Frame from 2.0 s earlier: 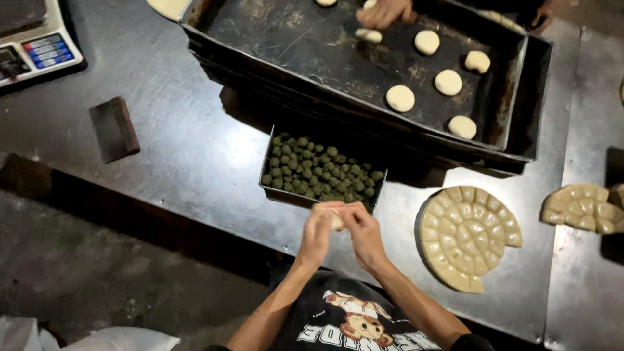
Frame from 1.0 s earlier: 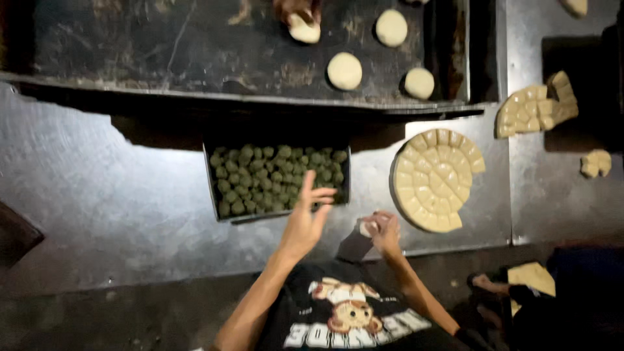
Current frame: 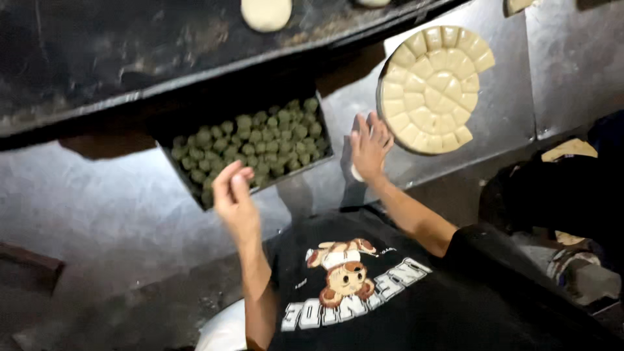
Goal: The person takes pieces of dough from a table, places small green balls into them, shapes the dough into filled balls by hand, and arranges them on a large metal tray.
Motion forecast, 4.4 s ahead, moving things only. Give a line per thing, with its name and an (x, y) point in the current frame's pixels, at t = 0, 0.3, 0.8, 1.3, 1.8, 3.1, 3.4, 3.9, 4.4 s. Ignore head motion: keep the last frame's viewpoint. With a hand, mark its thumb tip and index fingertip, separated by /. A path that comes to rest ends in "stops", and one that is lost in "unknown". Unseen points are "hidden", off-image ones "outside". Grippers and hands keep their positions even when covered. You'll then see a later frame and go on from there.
pale dough piece: (357, 173) (360, 141) (178, 23) (79, 21) stops
pale dough piece: hidden hidden hidden hidden hidden (300, 162) (222, 236) (240, 207) (273, 193)
small green ball: hidden hidden hidden hidden hidden hidden (227, 111) (237, 197) hidden
left hand: (237, 179)/(236, 167) (233, 194)/(234, 181) (216, 216)/(218, 199) (211, 209)/(215, 194) (306, 185)/(307, 173) (305, 164)/(306, 153) (219, 238)/(213, 222) (222, 190)/(236, 174) (260, 194)/(272, 170)
right hand: (355, 138)/(361, 119) (356, 145)/(365, 138) (167, 99)/(125, 60) (319, 232)/(316, 221) (451, 116)/(476, 94) (326, 151)/(314, 132) (223, 122)/(215, 100) (233, 217)/(220, 204) (274, 194)/(276, 180)

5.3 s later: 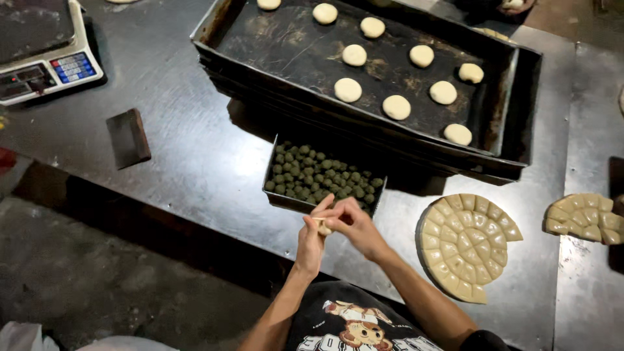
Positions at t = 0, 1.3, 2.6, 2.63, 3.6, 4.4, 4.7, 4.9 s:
pale dough piece: (323, 226) (368, 257) (348, 253) (341, 245) (284, 69) stops
pale dough piece: hidden hidden hidden hidden (455, 286) (508, 324) (487, 336) outside
left hand: (303, 216)/(335, 207) (318, 187)/(321, 168) (254, 193)/(263, 191) (252, 194)/(261, 192) (286, 203)/(292, 203) (407, 272)/(409, 268) (396, 267)/(401, 265) (392, 262)/(396, 260)
right hand: (328, 221)/(330, 219) (369, 247)/(369, 241) (347, 250)/(351, 235) (341, 239)/(345, 220) (454, 273)/(458, 276) (513, 321)/(527, 330) (480, 340)/(508, 340) outside

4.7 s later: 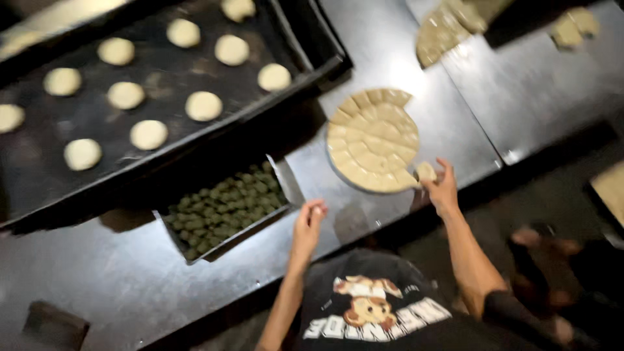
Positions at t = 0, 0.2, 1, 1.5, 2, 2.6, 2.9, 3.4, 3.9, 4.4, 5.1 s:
pale dough piece: (425, 173) (465, 176) (202, 289) (242, 247) (259, 219) (252, 229) (267, 225) (275, 235) (315, 215) (317, 213) (320, 211)
small green ball: hidden hidden (227, 202) (234, 242) hidden hidden hidden hidden hidden hidden hidden
left hand: (317, 209)/(321, 202) (308, 212)/(312, 205) (190, 293)/(187, 285) (226, 236)/(239, 231) (256, 235)/(245, 206) (231, 225)/(245, 209) (248, 234)/(256, 214) (269, 234)/(277, 230) (231, 236)/(216, 218) (153, 256)/(144, 251) (162, 250)/(165, 242)
right hand: (423, 180)/(439, 161) (459, 173)/(478, 163) (233, 207)/(224, 198) (224, 257)/(214, 242) (260, 228)/(249, 203) (250, 251)/(246, 242) (259, 222)/(261, 218) (270, 235)/(273, 230) (310, 216)/(307, 203) (290, 198)/(294, 179) (307, 174)/(306, 165)

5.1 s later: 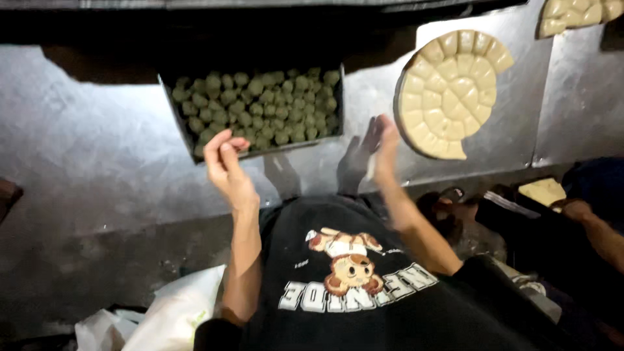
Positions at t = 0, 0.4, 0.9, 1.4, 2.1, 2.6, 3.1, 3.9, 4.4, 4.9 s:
pale dough piece: (371, 168) (381, 158) (336, 169) outside outside stops
pale dough piece: hidden hidden hidden hidden hidden hidden hidden (466, 163) (489, 169) (483, 173)
left hand: (224, 144)/(227, 135) (243, 151)/(249, 141) (204, 148)/(213, 136) (145, 167)/(155, 154) (174, 147)/(179, 136) (161, 150)/(169, 141) (192, 137)/(203, 125) (336, 165)/(341, 157) (459, 200)/(482, 170) (475, 149)/(477, 147)
right hand: (389, 126)/(387, 114) (411, 120)/(417, 113) (337, 177)/(321, 144) outside outside outside (237, 125)/(224, 107) (467, 157)/(475, 161) (486, 166)/(482, 163) (499, 182)/(503, 156)

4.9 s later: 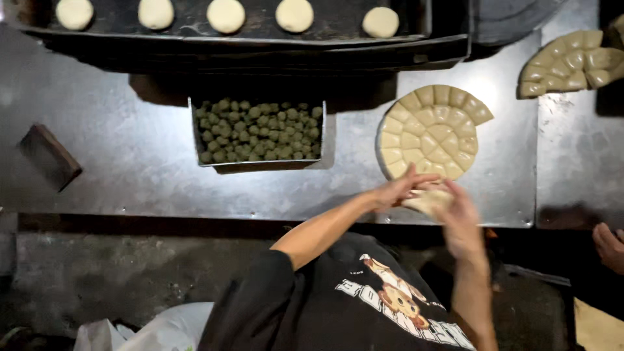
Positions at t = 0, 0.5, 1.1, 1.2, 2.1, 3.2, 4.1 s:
pale dough piece: (429, 201) (246, 187) (278, 157) (283, 153) (299, 177) (305, 186) hidden
left hand: (421, 177)/(434, 181) (246, 182)/(250, 177) (279, 151)/(292, 147) (273, 149)/(289, 142) (285, 160)/(312, 161) (307, 179)/(312, 165) (193, 134)/(189, 126)
right hand: (435, 207)/(444, 185) (294, 134)/(294, 117) (278, 168)/(279, 153) (288, 156)/(291, 150) (306, 168)/(310, 166) (311, 181)/(322, 158) (333, 164)/(342, 146)

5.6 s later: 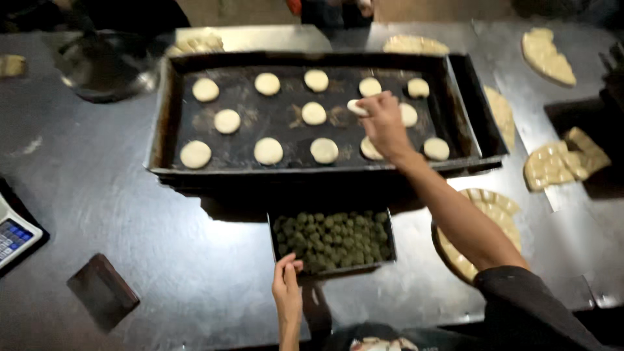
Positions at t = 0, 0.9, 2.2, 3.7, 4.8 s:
pale dough piece: (358, 107) (368, 116) stops
pale dough piece: hidden hidden hidden (485, 278) (400, 246)
round pale dough bun: (313, 113) (302, 121) (293, 113) stops
left hand: (289, 263)/(294, 257) (273, 267)/(278, 263) (306, 252)/(309, 245) (486, 294)/(480, 286) (398, 250)/(405, 248)
right hand: (362, 120)/(361, 106) (300, 133)/(300, 110) (325, 112)/(323, 106) (474, 274)/(478, 266) (403, 259)/(401, 235)

